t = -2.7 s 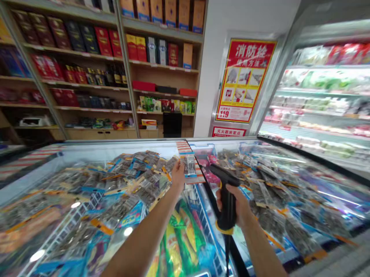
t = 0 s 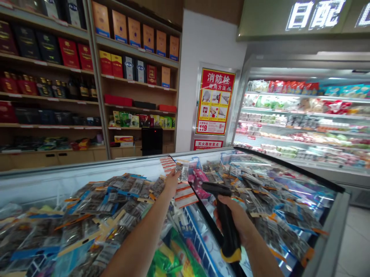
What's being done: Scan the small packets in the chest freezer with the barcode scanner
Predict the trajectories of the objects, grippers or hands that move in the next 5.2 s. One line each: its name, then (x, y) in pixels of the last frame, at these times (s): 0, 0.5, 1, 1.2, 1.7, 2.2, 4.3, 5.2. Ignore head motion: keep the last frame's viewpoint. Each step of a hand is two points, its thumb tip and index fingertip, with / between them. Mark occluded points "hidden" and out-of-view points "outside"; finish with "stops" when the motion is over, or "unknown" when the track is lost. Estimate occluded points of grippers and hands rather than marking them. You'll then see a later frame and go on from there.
black and yellow barcode scanner: (225, 219) (224, 222) (226, 223) (226, 215) (224, 219) (229, 222) (281, 214) outside
right hand: (218, 194)/(215, 202) (215, 196)/(212, 205) (216, 198)/(214, 207) (217, 194)/(213, 201) (214, 196)/(213, 205) (217, 199)/(216, 207) (268, 194)/(269, 202) (351, 234)/(351, 242)

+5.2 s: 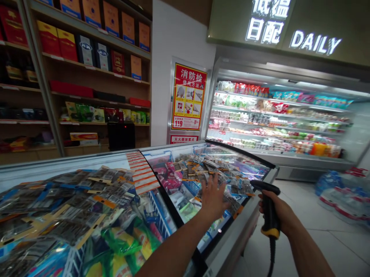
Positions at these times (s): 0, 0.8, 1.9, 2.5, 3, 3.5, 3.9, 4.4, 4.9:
black and yellow barcode scanner: (269, 207) (229, 191) (177, 195) (177, 196) (202, 189) (211, 193) (215, 192) (181, 197) (175, 204)
small clear packet with barcode label: hidden (176, 167) (143, 164) (144, 163) (133, 163) hidden hidden hidden hidden
small clear packet with orange header: hidden hidden hidden hidden hidden hidden (179, 189) (142, 167) (143, 165)
left hand: (230, 202)/(224, 183) (175, 168)/(168, 166) (141, 166)/(142, 163) (143, 165)/(142, 162) (132, 166)/(130, 161) (128, 170)/(127, 162) (182, 187)/(178, 181) (140, 163)/(141, 163) (142, 164)/(142, 163)
right hand: (260, 192)/(260, 197) (222, 177)/(221, 182) (172, 177)/(169, 186) (171, 178)/(168, 187) (197, 176)/(197, 182) (206, 180)/(206, 185) (210, 179)/(210, 185) (175, 180)/(174, 187) (168, 187)/(167, 196)

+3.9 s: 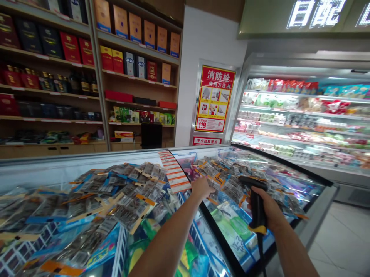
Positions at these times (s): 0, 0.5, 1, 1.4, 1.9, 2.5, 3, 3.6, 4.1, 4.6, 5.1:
black and yellow barcode scanner: (257, 203) (219, 202) (215, 209) (215, 209) (218, 206) (239, 193) (261, 205) (270, 214) (253, 211) (216, 203) (218, 203)
small clear packet with orange header: (210, 192) (175, 165) (177, 164) (178, 165) (177, 165) (173, 164) (139, 164) hidden hidden hidden hidden
small clear packet with orange header: hidden hidden hidden hidden hidden hidden hidden (204, 181) (185, 168) (174, 167) (175, 167)
left hand: (214, 190)/(209, 184) (175, 161)/(174, 161) (177, 162)/(176, 162) (177, 163)/(176, 163) (178, 163)/(177, 162) (173, 162)/(170, 160) (146, 165)/(144, 158) (208, 183)/(205, 180) (184, 167)/(183, 168) (175, 166)/(172, 166) (176, 167)/(174, 165)
right hand: (250, 187)/(250, 194) (213, 183)/(211, 190) (207, 189)/(205, 198) (205, 188)/(204, 197) (209, 186)/(207, 195) (229, 176)/(228, 184) (251, 189)/(252, 195) (259, 197)/(260, 204) (243, 192)/(242, 199) (206, 183)/(205, 194) (206, 183)/(206, 195)

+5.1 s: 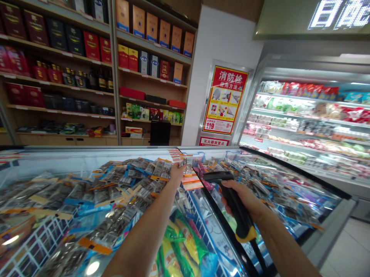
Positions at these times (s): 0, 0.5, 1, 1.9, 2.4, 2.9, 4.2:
black and yellow barcode scanner: (235, 203) (236, 200) (263, 198) (286, 212) (286, 211) (278, 212) (275, 209)
small clear packet with orange header: (187, 165) (187, 164) (173, 158) hidden hidden hidden hidden
small clear packet with orange header: hidden hidden hidden hidden (225, 169) (214, 167) (183, 160)
left hand: (187, 165)/(186, 163) (188, 164)/(186, 163) (176, 162)/(171, 155) (197, 175)/(196, 172) unknown
right hand: (222, 183)/(222, 194) (224, 179)/(224, 190) (256, 184)/(255, 190) (279, 197)/(278, 203) (279, 196)/(277, 201) (268, 195)/(267, 202) (265, 189)/(263, 196)

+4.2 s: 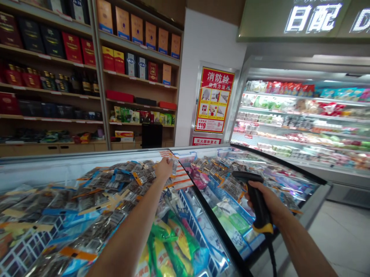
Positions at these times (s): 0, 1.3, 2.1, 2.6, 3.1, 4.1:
black and yellow barcode scanner: (257, 200) (279, 210) (295, 212) (240, 204) (216, 208) (235, 203)
small clear packet with orange header: hidden hidden hidden (176, 174) (165, 172) (141, 173)
left hand: (171, 161)/(170, 162) (165, 183)/(170, 181) unknown
right hand: (247, 183)/(246, 189) (266, 192)/(269, 200) (281, 194)/(281, 200) (228, 186)/(229, 194) (204, 189)/(204, 198) (222, 184)/(224, 194)

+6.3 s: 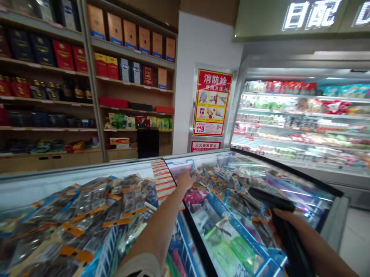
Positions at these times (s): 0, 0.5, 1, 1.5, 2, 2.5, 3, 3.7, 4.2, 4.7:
black and yellow barcode scanner: (287, 235) (287, 237) (267, 251) (228, 254) (236, 261) (233, 263) (279, 255) (304, 263) (323, 274) (282, 264)
small clear packet with orange header: hidden (210, 197) (177, 181) (174, 182) (174, 183) (174, 184) (157, 179) hidden hidden hidden
small clear packet with orange header: hidden hidden hidden hidden hidden hidden hidden hidden (218, 205) (183, 189)
left hand: (196, 178)/(191, 171) (211, 190)/(206, 186) (179, 183)/(178, 179) (174, 186)/(173, 182) (174, 186)/(173, 181) (174, 187)/(173, 181) (158, 180)/(157, 174) (181, 184)/(180, 174) (213, 206)/(209, 204) (179, 185)/(176, 181)
right hand: (271, 210)/(269, 218) (270, 212)/(270, 224) (247, 215)/(248, 229) (213, 217)/(214, 233) (218, 218)/(215, 235) (216, 219)/(215, 238) (260, 220)/(262, 234) (283, 226)/(286, 240) (298, 235)/(301, 248) (263, 225)/(264, 240)

